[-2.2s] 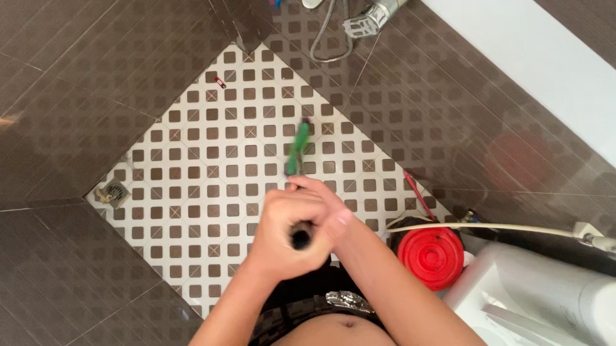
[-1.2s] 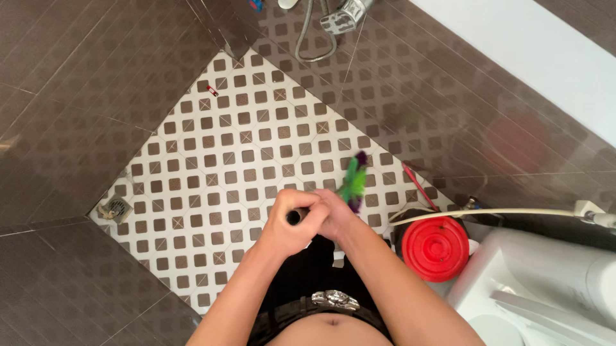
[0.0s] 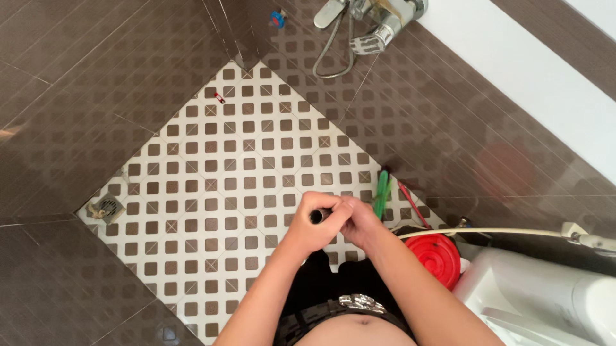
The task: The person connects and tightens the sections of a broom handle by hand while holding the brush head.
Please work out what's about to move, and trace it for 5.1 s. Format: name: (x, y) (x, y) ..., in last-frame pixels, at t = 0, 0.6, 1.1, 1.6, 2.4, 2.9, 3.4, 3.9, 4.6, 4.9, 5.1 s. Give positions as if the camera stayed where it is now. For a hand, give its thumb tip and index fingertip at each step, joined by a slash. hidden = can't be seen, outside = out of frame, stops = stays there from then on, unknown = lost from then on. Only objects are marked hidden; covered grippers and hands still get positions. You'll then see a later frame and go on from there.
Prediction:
green broom with metal handle: (380, 197) (382, 206) (336, 165) (359, 161) (412, 212) (336, 125) (386, 158) (415, 199) (377, 159) (331, 117) (296, 113)
left hand: (351, 204)/(336, 223) (336, 201)/(337, 221) (362, 219)/(355, 228) (374, 209)/(353, 223) (377, 177)/(362, 202) (404, 218)/(376, 228) (355, 169)/(334, 191) (354, 170)/(342, 193) (381, 191)/(368, 202) (409, 218)/(384, 225) (404, 219)/(380, 224)
right hand: (341, 203)/(332, 204) (329, 201)/(330, 206) (320, 191)/(316, 203) (324, 183)/(323, 190) (352, 193)/(353, 194) (336, 173)/(332, 178) (325, 161)/(324, 165) (345, 185)/(344, 188) (335, 180)/(336, 184) (345, 169)/(351, 178) (315, 160)/(328, 170)

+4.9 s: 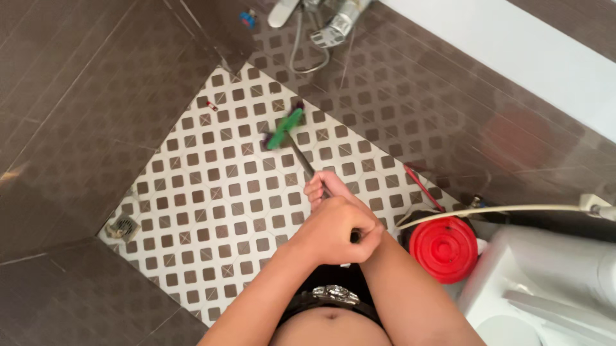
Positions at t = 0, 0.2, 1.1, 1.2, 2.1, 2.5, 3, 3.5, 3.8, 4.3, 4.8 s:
green broom with metal handle: (286, 130) (243, 133) (199, 204) (202, 203) (227, 248) (328, 319) outside (440, 344) (443, 342) (342, 292) (367, 309)
left hand: (375, 231)/(350, 241) (362, 238)/(338, 245) (185, 183)/(178, 196) (179, 174)/(167, 188) (218, 209)/(221, 230) (314, 296)/(292, 321) (379, 295)/(361, 342) (373, 271)/(381, 283) (372, 254)/(380, 260) (344, 223)/(351, 235) (357, 231)/(365, 237)
right hand: (315, 179)/(322, 187) (279, 175)/(294, 184) (196, 196)/(192, 226) (196, 198)/(196, 225) (212, 195)/(222, 202) (274, 297)/(280, 301) outside outside/(419, 313) (422, 320)/(411, 290) (426, 283)/(415, 265) (455, 300)/(444, 280)

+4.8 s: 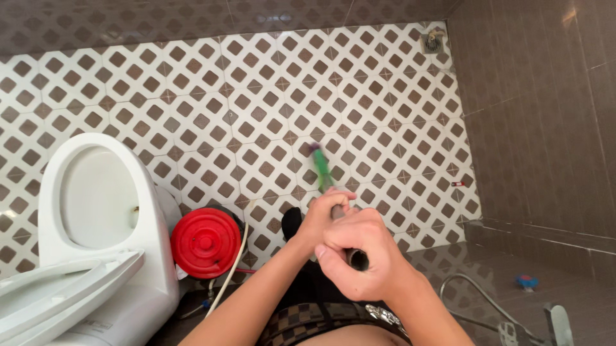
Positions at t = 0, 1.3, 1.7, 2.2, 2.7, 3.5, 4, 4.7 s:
green broom with metal handle: (321, 170) (318, 171) (369, 169) (265, 186) (288, 175) (290, 175) (224, 186) (348, 172)
left hand: (353, 214)/(341, 215) (331, 206)/(325, 209) (354, 211)/(348, 205) (304, 226)/(289, 234) (307, 211)/(294, 218) (324, 212)/(313, 213) (298, 201)/(287, 203) (362, 187)/(359, 191)
right hand: (324, 252)/(349, 261) (290, 260)/(315, 265) (289, 259)/(304, 265) (273, 308)/(306, 308) (257, 278)/(281, 279) (283, 261)/(317, 264) (309, 216)/(323, 227) (337, 233)/(353, 236)

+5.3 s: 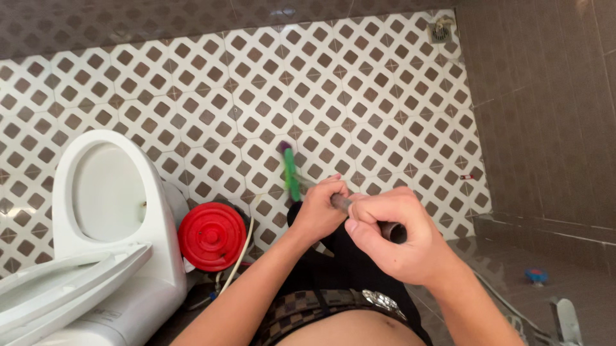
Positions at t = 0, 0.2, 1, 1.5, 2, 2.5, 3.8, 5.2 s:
green broom with metal handle: (292, 175) (253, 175) (358, 166) (293, 152) (236, 116) (254, 71) outside outside
left hand: (354, 202)/(339, 201) (335, 198)/(319, 202) (368, 206)/(365, 204) (366, 194)/(348, 190) (317, 157)/(306, 157) (317, 114)/(307, 112) (419, 60)/(411, 58) (367, 49)/(354, 51)
right hand: (353, 223)/(390, 231) (348, 220)/(374, 232) (328, 233)/(354, 238) (361, 212)/(394, 221) (335, 150)/(362, 156) (333, 70)/(359, 73) outside/(488, 7) (328, 65)/(345, 60)

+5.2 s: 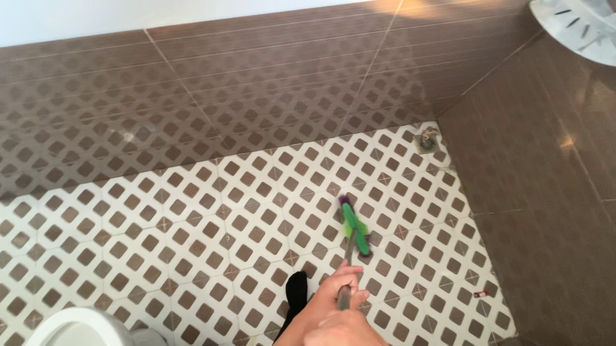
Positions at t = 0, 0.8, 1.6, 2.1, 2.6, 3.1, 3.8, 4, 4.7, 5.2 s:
green broom with metal handle: (353, 229) (240, 265) (315, 250) (334, 265) (215, 288) (286, 282) (335, 273) (281, 289) (269, 292) (344, 270)
left hand: (367, 297)/(352, 296) (317, 294)/(301, 298) (347, 289)/(337, 286) (353, 305)/(342, 305) (303, 300)/(284, 305) (345, 310)/(330, 306) (366, 330)/(349, 321) (350, 319)/(333, 319) (338, 310)/(329, 304) (357, 307)/(350, 304)
right hand: (325, 345)/(345, 345) outside (314, 338)/outside outside outside outside outside outside (339, 339)/outside outside

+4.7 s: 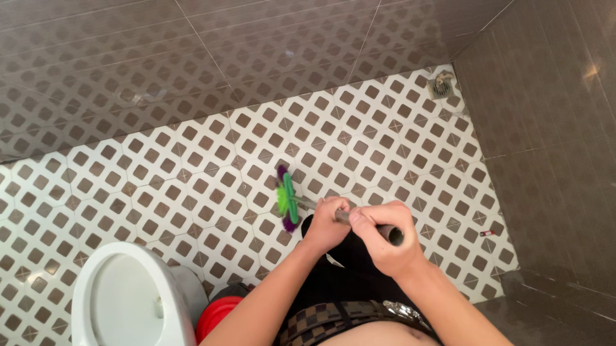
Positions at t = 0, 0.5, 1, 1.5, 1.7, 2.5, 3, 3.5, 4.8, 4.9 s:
green broom with metal handle: (291, 198) (358, 177) (381, 178) (383, 186) (358, 180) (243, 96) (266, 55) (311, 41) (244, 68) (253, 66)
left hand: (353, 221)/(344, 216) (370, 220)/(364, 217) (368, 227)/(370, 224) (371, 228)/(376, 221) (365, 218)/(367, 208) (302, 135)/(295, 142) (312, 101)/(301, 98) (327, 87)/(326, 93) (298, 112)/(287, 110) (300, 105)/(293, 109)
right hand: (356, 218)/(366, 234) (341, 245)/(370, 257) (337, 265)/(361, 272) (328, 261)/(357, 269) (339, 247)/(372, 258) (307, 114)/(335, 122) (295, 44)/(319, 50) (280, 51)/(299, 50) (257, 58)/(281, 64) (258, 56)/(282, 61)

